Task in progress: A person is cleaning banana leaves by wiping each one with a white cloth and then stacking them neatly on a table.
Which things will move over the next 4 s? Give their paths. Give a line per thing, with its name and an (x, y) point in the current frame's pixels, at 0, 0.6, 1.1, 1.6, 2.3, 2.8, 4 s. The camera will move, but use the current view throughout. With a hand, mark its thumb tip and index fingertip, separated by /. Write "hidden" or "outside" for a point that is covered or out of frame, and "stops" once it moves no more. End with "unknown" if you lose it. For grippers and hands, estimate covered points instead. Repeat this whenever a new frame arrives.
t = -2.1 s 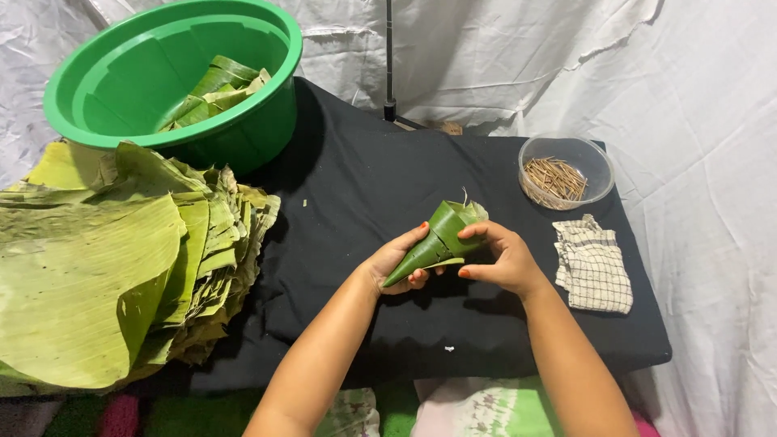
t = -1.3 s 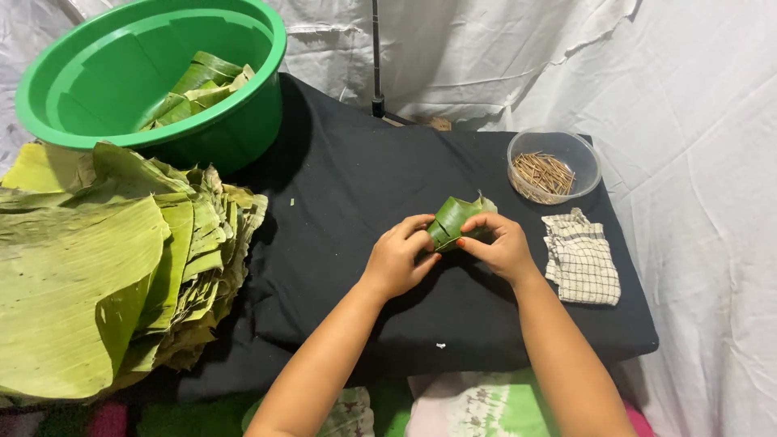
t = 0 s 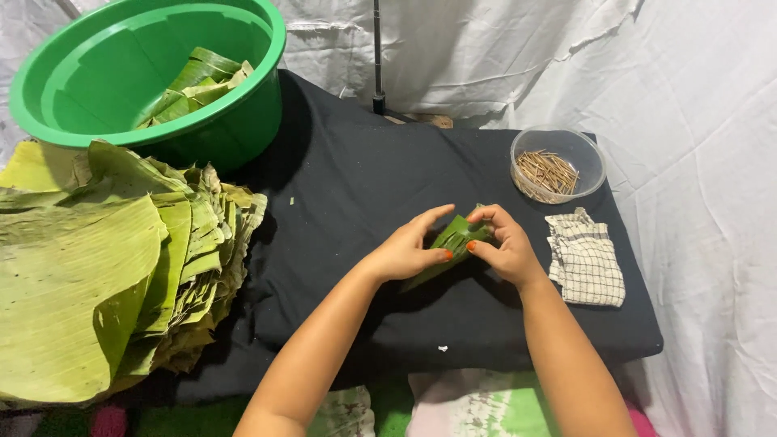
rolled banana leaf cone: (452, 240) (458, 277) (470, 264) (506, 209) (491, 188) (493, 190) (488, 182)
left hand: (450, 255)/(451, 207) (462, 269)/(451, 247) (465, 263)/(460, 258) (498, 199)/(493, 194) (496, 194)/(486, 192) (497, 195)/(487, 194) (488, 187)/(483, 186)
right hand: (468, 244)/(469, 222) (468, 258)/(470, 221) (462, 245)/(473, 226) (586, 209)/(583, 196) (593, 155)/(593, 145) (540, 155)/(539, 160) (513, 209)/(503, 199)

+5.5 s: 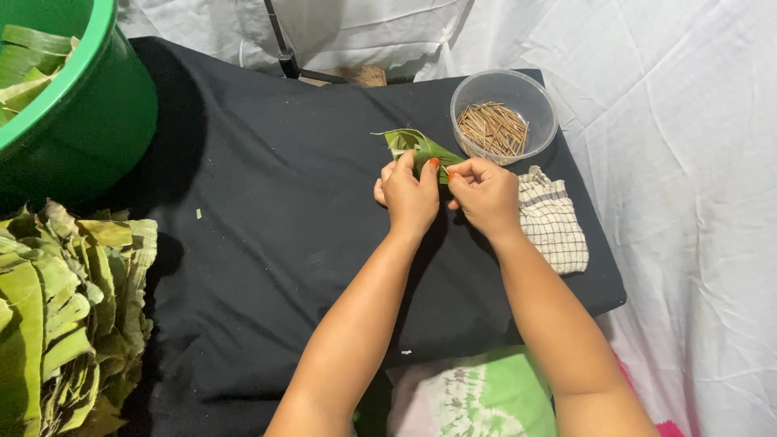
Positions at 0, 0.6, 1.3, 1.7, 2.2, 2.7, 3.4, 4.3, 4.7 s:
rolled banana leaf cone: (437, 157) (441, 154) (441, 153) (442, 151) (444, 146) (445, 144) (451, 144) (450, 138) (454, 131)
small wooden pin: (446, 171) (443, 167) (444, 169) (443, 169) (444, 166) (445, 164) hidden (446, 153) (460, 142)
left hand: (433, 161)/(429, 159) (433, 159)/(430, 160) (428, 158)/(428, 155) (423, 155)/(429, 153) (422, 154)/(428, 147) (428, 154)/(435, 146) (432, 156)/(440, 148) (426, 142)/(432, 147) (416, 140)/(417, 154)
right hand: (456, 181)/(448, 172) (453, 178)/(447, 167) (452, 177)/(448, 172) (450, 173)/(457, 183) (451, 170)/(463, 180) (454, 167)/(468, 180) (456, 164)/(474, 186) (515, 139)/(512, 137) (530, 140)/(522, 138)

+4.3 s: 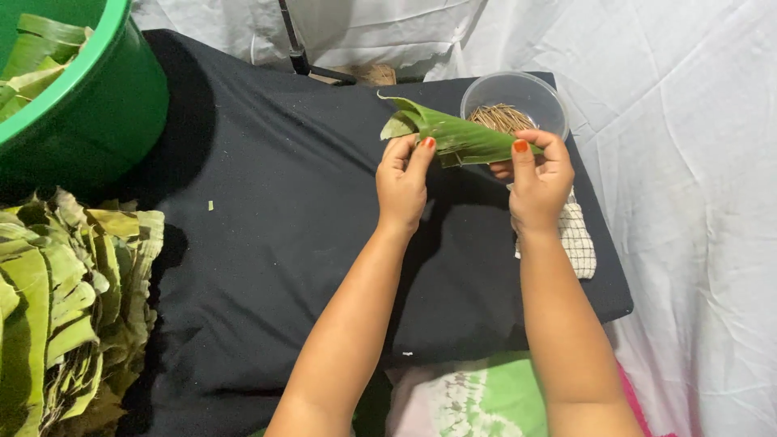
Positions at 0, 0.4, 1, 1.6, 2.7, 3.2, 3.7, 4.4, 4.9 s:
rolled banana leaf cone: (456, 136) (460, 129) (422, 100) (487, 131) (276, 78) outside (65, 90) outside outside
small wooden pin: (452, 151) (466, 140) (436, 127) (469, 151) hidden hidden hidden hidden hidden
left hand: (432, 140)/(438, 145) (422, 138)/(422, 152) (457, 160)/(431, 126) (457, 175)/(463, 146) (218, 112)/(244, 144) outside (22, 132)/(48, 133) outside outside
right hand: (522, 138)/(519, 136) (537, 139)/(529, 137) (479, 165)/(470, 150) (552, 138)/(512, 119) (353, 24)/(288, 10) outside outside outside outside

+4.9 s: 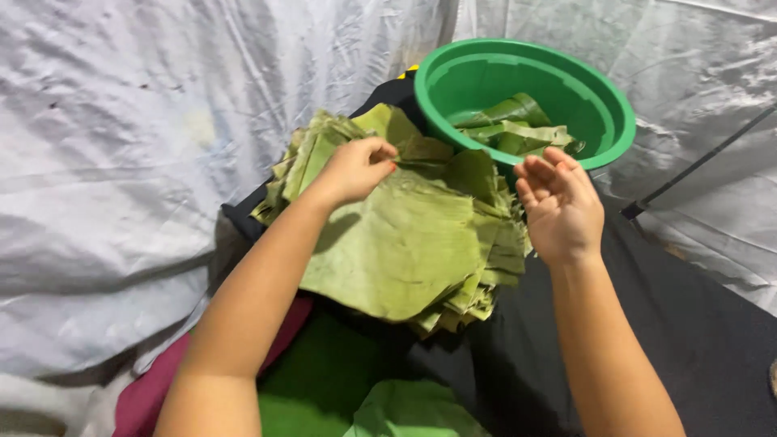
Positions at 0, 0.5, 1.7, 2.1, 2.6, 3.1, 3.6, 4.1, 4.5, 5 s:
flat banana leaf sheet: (391, 249) (382, 242) (501, 293) (655, 356) (724, 399) (724, 396) (750, 393) stops
white checked cloth: outside outside outside outside outside outside outside outside (657, 365) (680, 374)
left hand: (387, 167)/(394, 158) (307, 252)/(302, 220) (398, 271)/(389, 248) (526, 293)/(523, 267) (580, 333)/(588, 291) (577, 338)/(580, 323) (579, 337)/(593, 323) (577, 337)/(590, 328) stops
right hand: (564, 164)/(553, 151) (478, 265)/(470, 242) (578, 354)/(588, 317) (702, 422)/(722, 389) outside/(772, 432) outside/(725, 429) outside outside (661, 392)/(646, 370) (652, 392)/(670, 367)

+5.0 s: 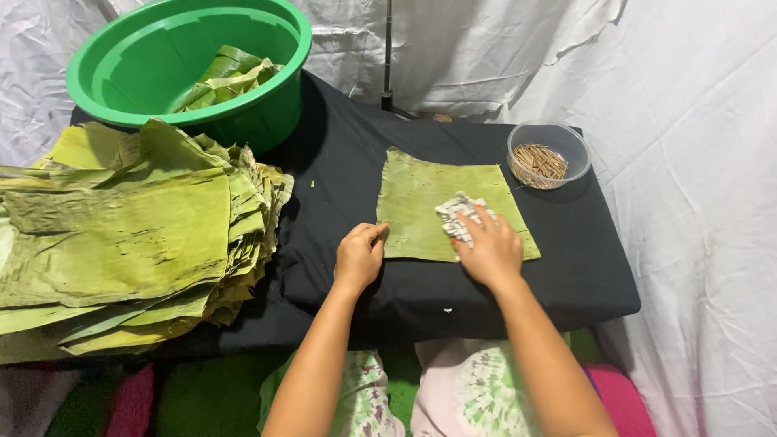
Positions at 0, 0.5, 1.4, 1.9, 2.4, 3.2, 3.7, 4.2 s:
white checked cloth: (461, 218) (481, 208) (491, 209) (425, 202) (478, 191) (459, 172) (425, 206) (480, 209)
right hand: (458, 243)/(459, 218) (478, 232)/(477, 209) (489, 229)/(491, 214) (424, 226)/(424, 204) (475, 212)/(480, 196) (456, 192)/(459, 177) (430, 230)/(428, 211) (475, 233)/(477, 214)

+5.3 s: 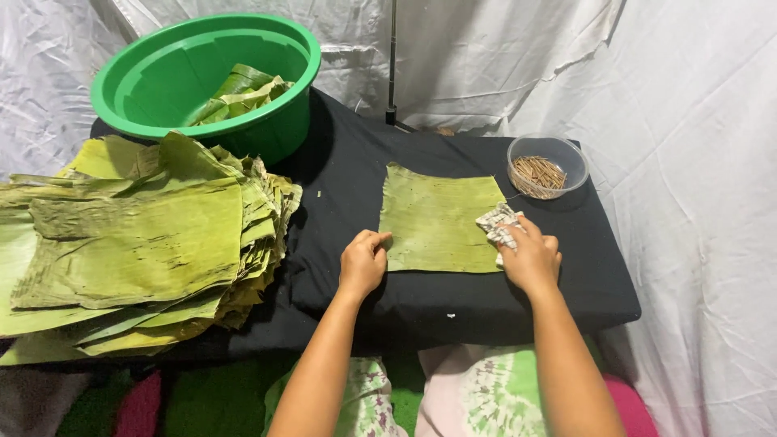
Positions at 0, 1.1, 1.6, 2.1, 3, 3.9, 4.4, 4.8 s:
white checked cloth: (500, 226) (445, 246) (443, 233) (385, 226) (412, 214) (443, 210) (405, 187) (380, 169)
left hand: (380, 251)/(390, 237) (379, 250)/(389, 234) (489, 278)/(482, 251) (415, 261)/(410, 247) (444, 249)/(441, 235) (473, 246)/(470, 229) (437, 213)/(431, 199) (402, 193)/(398, 182)
right hand: (501, 247)/(504, 232) (522, 247)/(526, 228) (527, 250)/(518, 239) stops

